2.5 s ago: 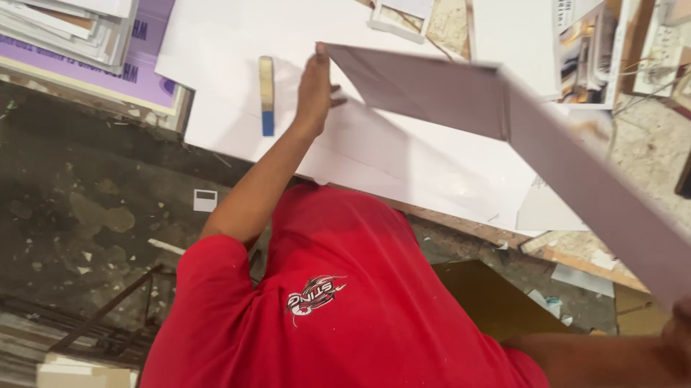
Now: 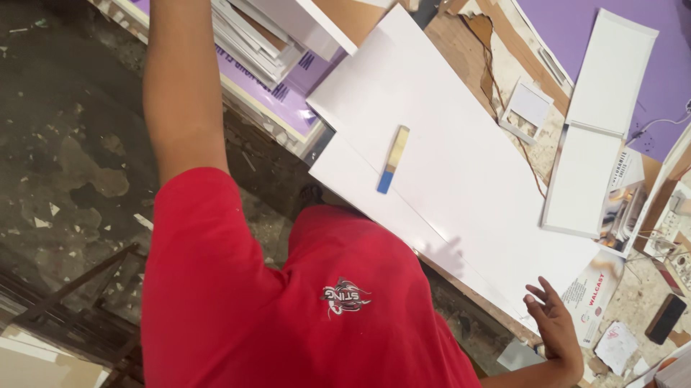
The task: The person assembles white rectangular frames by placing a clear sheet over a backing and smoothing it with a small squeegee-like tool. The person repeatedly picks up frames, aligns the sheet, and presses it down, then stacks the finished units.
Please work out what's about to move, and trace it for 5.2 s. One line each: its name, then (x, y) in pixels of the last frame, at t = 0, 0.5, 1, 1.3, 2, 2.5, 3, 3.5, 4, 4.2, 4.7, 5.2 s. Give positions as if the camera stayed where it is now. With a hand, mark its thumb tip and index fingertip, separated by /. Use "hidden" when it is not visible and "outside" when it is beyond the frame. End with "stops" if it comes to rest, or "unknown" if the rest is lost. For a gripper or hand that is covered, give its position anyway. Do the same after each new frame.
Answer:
Walcast printed two-panel cover: hidden hidden outside (496, 30) stops
two-panel cover with white inside: (596, 129) (596, 129) (596, 129) (596, 129) (601, 124) (597, 123) (581, 139) (573, 149) (598, 170) (554, 184) (492, 194) (475, 182)
cream smoothing tool with blue handle: (394, 160) (394, 160) (394, 160) (394, 160) (401, 126) (412, 130) (444, 167) (509, 207) (499, 173) (503, 160) (441, 175) (397, 150)
right hand: (527, 298)/(539, 279) (505, 282)/(515, 271) (511, 279)/(518, 267) (557, 241)/(567, 240) (557, 219)/(604, 225) (547, 216)/(590, 224) (524, 237)/(570, 233) (543, 241)/(545, 241) (612, 284)/(613, 280) (608, 319)/(606, 318) (568, 295)/(578, 291) (481, 208)/(497, 182)

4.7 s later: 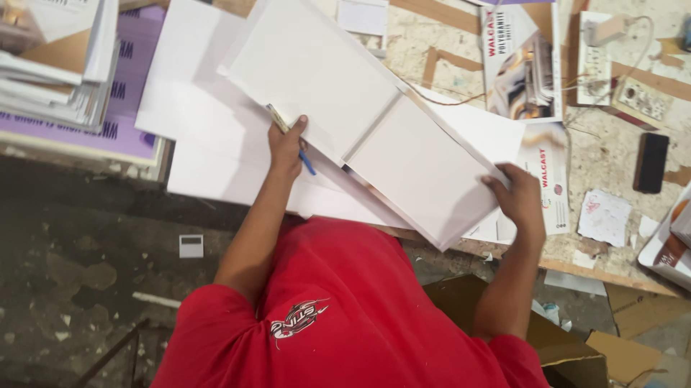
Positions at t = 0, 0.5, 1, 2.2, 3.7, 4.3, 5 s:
two-panel cover with white inside: (374, 127) (372, 124) (381, 122) (392, 128) (395, 123) (397, 126) (389, 129)
cream smoothing tool with blue handle: (292, 139) (252, 141) (272, 143) (250, 123) (258, 152) (258, 87) (279, 102)
left hand: (307, 114)/(300, 113) (256, 136)/(249, 128) (279, 138)/(276, 121) (253, 126)/(248, 112) (273, 160)/(289, 149) (269, 79)/(273, 67) (278, 99)/(271, 90)
right hand: (482, 176)/(493, 167) (372, 145)/(371, 114) (368, 141)/(371, 113) (389, 148)/(382, 125) (319, 125)/(320, 100) (318, 126)/(320, 101) (338, 125)/(358, 92)

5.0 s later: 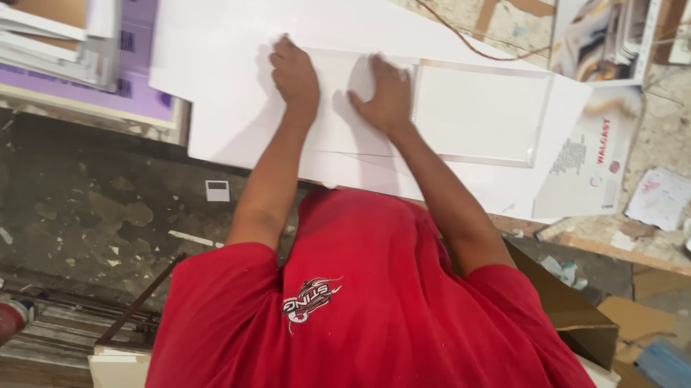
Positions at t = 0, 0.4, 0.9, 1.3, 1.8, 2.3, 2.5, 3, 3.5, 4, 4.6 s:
two-panel cover with white inside: (415, 106) (410, 115) (412, 111) (388, 94) (302, 81) (308, 75) (310, 76) (317, 76) (309, 77) (317, 89) (324, 97)
cream smoothing tool with blue handle: (288, 56) (330, 57) (390, 79) (259, 80) (326, 32) (412, 67) (451, 86) (294, 13) (433, 79) (431, 99) (406, 163)
left hand: (289, 51)/(281, 39) (337, 56)/(328, 46) (387, 83)/(387, 61) (264, 84)/(255, 69) (320, 46)/(317, 21) (414, 81)/(412, 61) (451, 103)/(447, 84) (299, 29)/(288, 10) (432, 89)/(427, 74) (447, 103)/(466, 95) (420, 178)/(434, 174)
right hand: (355, 93)/(385, 54) (423, 106)/(456, 74) (456, 101)/(498, 78) (485, 102)/(540, 96) (406, 129)/(434, 104) (410, 134)/(440, 104) (411, 132)/(444, 103) (418, 125)/(451, 102) (411, 133)/(444, 104) (401, 183)/(434, 148) (413, 184)/(461, 159)

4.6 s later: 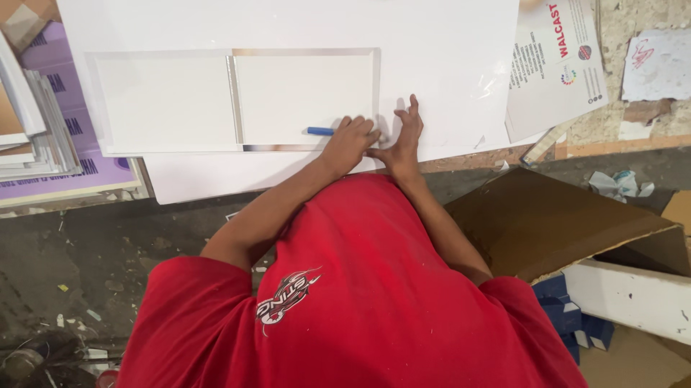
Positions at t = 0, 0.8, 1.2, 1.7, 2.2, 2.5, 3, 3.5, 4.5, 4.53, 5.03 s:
two-panel cover with white inside: (235, 99) (239, 97) (234, 91) (233, 97) (234, 95) (234, 97) (235, 86) (234, 72) (252, 55) (253, 56) (239, 50)
cream smoothing tool with blue handle: (345, 134) (354, 46) (351, 82) (344, 129) (343, 111) (303, 118) (192, 119) (252, 105) (116, 79) (115, 79) (177, 120)
left hand: (365, 144)/(377, 135) (371, 43)/(381, 35) (368, 91)/(382, 85) (366, 148)/(371, 140) (355, 139)/(363, 136) (317, 146)/(327, 139) (214, 136)/(224, 128) (264, 113)/(246, 97) (132, 71)/(101, 76) (127, 71)/(94, 76) (172, 81)/(179, 102)
right hand: (360, 152)/(394, 110) (367, 151)/(374, 138) (365, 144)/(391, 122) (366, 154)/(367, 108) (370, 166)/(368, 105) (368, 163)/(368, 102) (362, 159)/(364, 95) (358, 144)/(367, 85) (376, 74)/(404, 58) (375, 70)/(403, 55) (353, 74)/(354, 69)

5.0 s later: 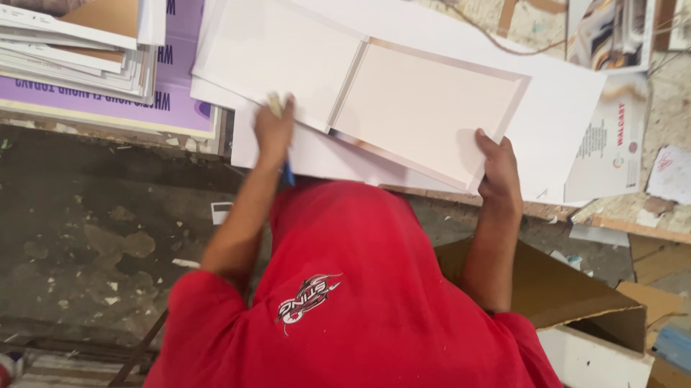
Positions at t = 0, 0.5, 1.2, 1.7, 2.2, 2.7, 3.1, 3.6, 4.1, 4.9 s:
two-panel cover with white inside: (348, 85) (384, 82) (176, 19) outside outside stops
cream smoothing tool with blue handle: (281, 135) (311, 123) (108, 81) (40, 56) (50, 40) (278, 79) (185, 60) (174, 43) (187, 40) (188, 71)
large glossy white sheet: (432, 32) (432, 32) (432, 32) (432, 32) (432, 32) (432, 32) (415, 57) (413, 56) (411, 76) (407, 95)
Walcast printed two-panel cover: (613, 71) (613, 71) (613, 71) (613, 71) (613, 71) (613, 71) (613, 71) (613, 71) (613, 71) (595, 119)
left hand: (291, 100)/(286, 119) (317, 90)/(309, 91) (85, 39)/(63, 37) outside (42, 1)/outside (292, 80)/(273, 52) (207, 60)/(171, 51) (200, 42)/(166, 34) (213, 47)/(197, 54) (213, 80)/(185, 62)
right hand: (482, 132)/(472, 127) (520, 156)/(513, 148) (343, 71)/(347, 47) outside (281, 38)/(283, 37) (409, 87)/(412, 82) (519, 129)/(564, 130) (533, 130)/(546, 132) (558, 140)/(565, 139) (579, 154)/(600, 177)

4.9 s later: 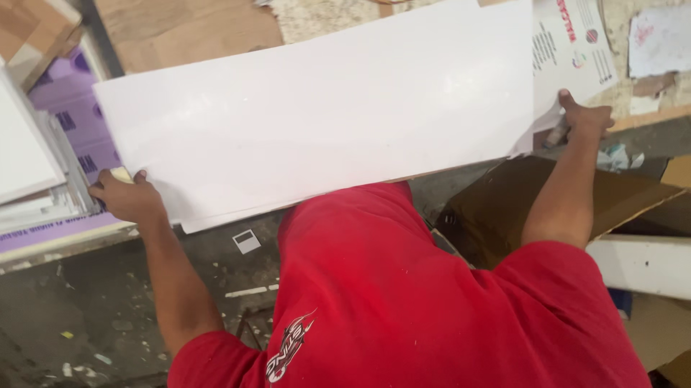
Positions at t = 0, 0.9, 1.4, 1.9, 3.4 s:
cream smoothing tool with blue handle: (122, 178) (229, 136) (226, 140) (220, 140) (209, 117)
Walcast printed two-panel cover: (568, 48) (621, 29) (628, 22) (617, 23) outside
left hand: (148, 174)/(116, 171) (241, 126)/(216, 116) (238, 131)/(215, 121) (232, 131)/(208, 123) (220, 108)/(193, 94)
right hand: (562, 94)/(599, 111) (690, 17)/(678, 19) (668, 30)/outside (658, 32)/outside (352, 150)/(355, 146)

